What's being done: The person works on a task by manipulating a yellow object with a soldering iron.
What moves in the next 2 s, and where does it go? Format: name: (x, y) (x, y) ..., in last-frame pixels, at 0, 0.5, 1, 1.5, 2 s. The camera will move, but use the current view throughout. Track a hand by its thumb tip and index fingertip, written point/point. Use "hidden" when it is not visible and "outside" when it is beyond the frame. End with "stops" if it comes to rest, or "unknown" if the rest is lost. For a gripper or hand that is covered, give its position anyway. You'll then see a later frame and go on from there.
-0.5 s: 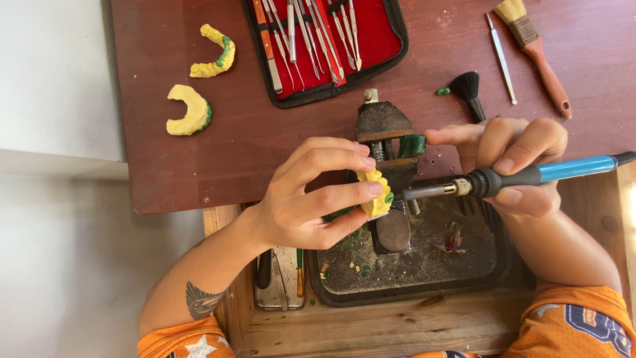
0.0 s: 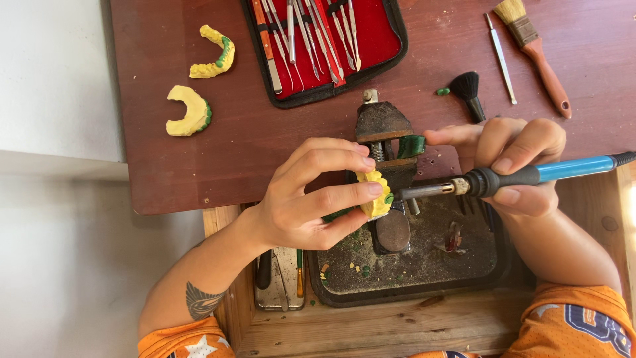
blue and black soldering iron: (517, 177) (518, 175) (537, 139) (533, 128) (533, 128)
right hand: (499, 190)/(508, 172) (503, 187)/(511, 169) (534, 153)/(527, 130) (532, 134)/(524, 118) (533, 137)/(524, 120)

